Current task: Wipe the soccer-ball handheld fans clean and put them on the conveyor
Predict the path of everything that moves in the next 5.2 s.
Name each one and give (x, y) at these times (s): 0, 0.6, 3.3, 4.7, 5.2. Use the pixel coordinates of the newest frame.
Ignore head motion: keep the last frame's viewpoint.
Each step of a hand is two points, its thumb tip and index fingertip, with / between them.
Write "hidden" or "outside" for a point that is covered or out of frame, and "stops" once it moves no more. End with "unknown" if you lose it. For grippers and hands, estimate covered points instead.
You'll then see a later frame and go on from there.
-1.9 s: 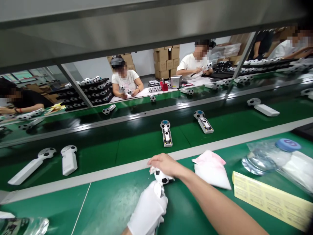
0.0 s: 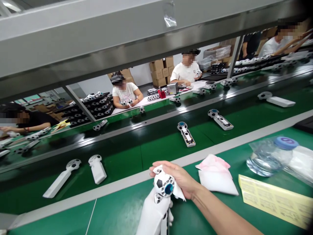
soccer-ball handheld fan: (163, 202) (168, 204) (163, 214) (162, 207) (163, 210)
white wiping cloth: (175, 187) (176, 191) (158, 177) (189, 174) (219, 190)
white sponge pad: (218, 181) (218, 181) (218, 181) (218, 181) (210, 181)
left hand: (173, 194)/(170, 201) (168, 200)/(169, 198) (167, 195)/(173, 196) (161, 199)/(174, 201) unknown
right hand: (164, 167)/(155, 165) (162, 171)/(157, 169) (162, 173)/(155, 167) (184, 160)/(180, 157) (221, 188)/(202, 176)

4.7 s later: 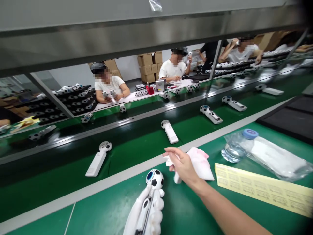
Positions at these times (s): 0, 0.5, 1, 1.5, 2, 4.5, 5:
soccer-ball handheld fan: (148, 201) (149, 204) (149, 206) (151, 204) (155, 203) hidden hidden
white wiping cloth: (174, 167) (199, 179) (189, 181) (179, 183) (178, 175) (156, 171) (143, 190)
white sponge pad: (202, 167) (192, 171) (170, 182) (173, 175) (194, 171) stops
right hand: (170, 154)/(166, 151) (201, 177)/(186, 167) (182, 186)/(162, 178) (182, 183)/(165, 173) (176, 164)/(168, 157) (145, 181)/(137, 178) (145, 182)/(135, 176)

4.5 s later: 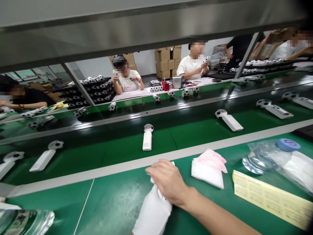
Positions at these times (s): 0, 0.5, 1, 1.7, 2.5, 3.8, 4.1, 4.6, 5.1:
soccer-ball handheld fan: hidden hidden hidden (155, 200) (152, 197) (155, 196) (153, 195) (154, 197) (162, 190)
white wiping cloth: (169, 164) (154, 180) (163, 171) (166, 172) (176, 200) (192, 202) (192, 205) (199, 196) (202, 204)
white sponge pad: (207, 173) (207, 173) (207, 173) (207, 173) (207, 173) (182, 172) (181, 173) (189, 169) (188, 174)
right hand: (158, 171)/(150, 168) (156, 173)/(147, 166) (153, 168)/(146, 168) (160, 158)/(155, 153) (177, 189)/(166, 190) (187, 185)/(170, 171) (185, 186)/(170, 171) (193, 178)/(181, 162) (197, 183)/(179, 168)

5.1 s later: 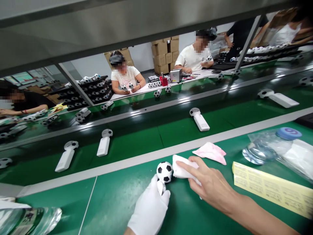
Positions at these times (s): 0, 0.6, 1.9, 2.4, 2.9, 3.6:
soccer-ball handheld fan: (162, 185) (164, 185) (175, 196) (164, 189) (157, 137) (164, 129)
soccer-ball handheld fan: (104, 143) (104, 143) (104, 143) (104, 143) (104, 143) (148, 149)
white wiping cloth: (201, 196) hidden (184, 172) (173, 162) (175, 170) (171, 170)
white sponge pad: (186, 168) (178, 167) (215, 161) stops
left hand: (166, 191)/(161, 176) (166, 193)/(161, 180) (186, 202)/(182, 199) (163, 175)/(175, 188) (160, 135)/(155, 133) (150, 149)/(151, 147)
right hand: (196, 176)/(178, 163) (191, 174)/(170, 166) (166, 162)/(157, 163) (172, 147)/(168, 141) (173, 152)/(168, 153) (168, 155)/(163, 160)

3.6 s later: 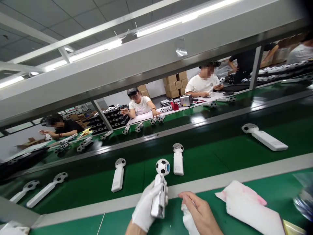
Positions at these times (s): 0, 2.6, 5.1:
soccer-ball handheld fan: (160, 188) outside hidden
white wiping cloth: (189, 219) (181, 215) hidden
left hand: (164, 184)/(164, 181) outside unknown
right hand: (184, 196)/(179, 200) (176, 198)/(169, 191) unknown

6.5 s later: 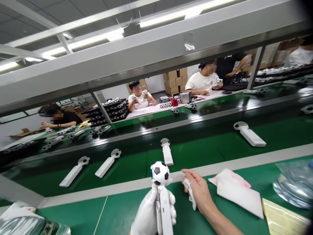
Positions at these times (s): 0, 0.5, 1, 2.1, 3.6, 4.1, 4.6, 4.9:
soccer-ball handheld fan: (163, 199) (159, 204) hidden (156, 198) (172, 177) (174, 162) (181, 150) (181, 150)
soccer-ball handheld fan: (108, 163) (108, 163) (108, 163) (108, 163) (108, 163) (108, 163) (150, 157) (161, 155)
white wiping cloth: (190, 193) (190, 193) (190, 194) (190, 194) (173, 205) (190, 181) (181, 188) (183, 189)
left hand: (155, 182)/(171, 197) (156, 190)/(170, 189) unknown
right hand: (187, 171)/(182, 171) (186, 172)/(182, 172) (185, 173)/(182, 173) (186, 174)/(183, 174) (171, 193)/(157, 180) (189, 168)/(188, 163) (179, 176)/(174, 175) (179, 172)/(175, 171)

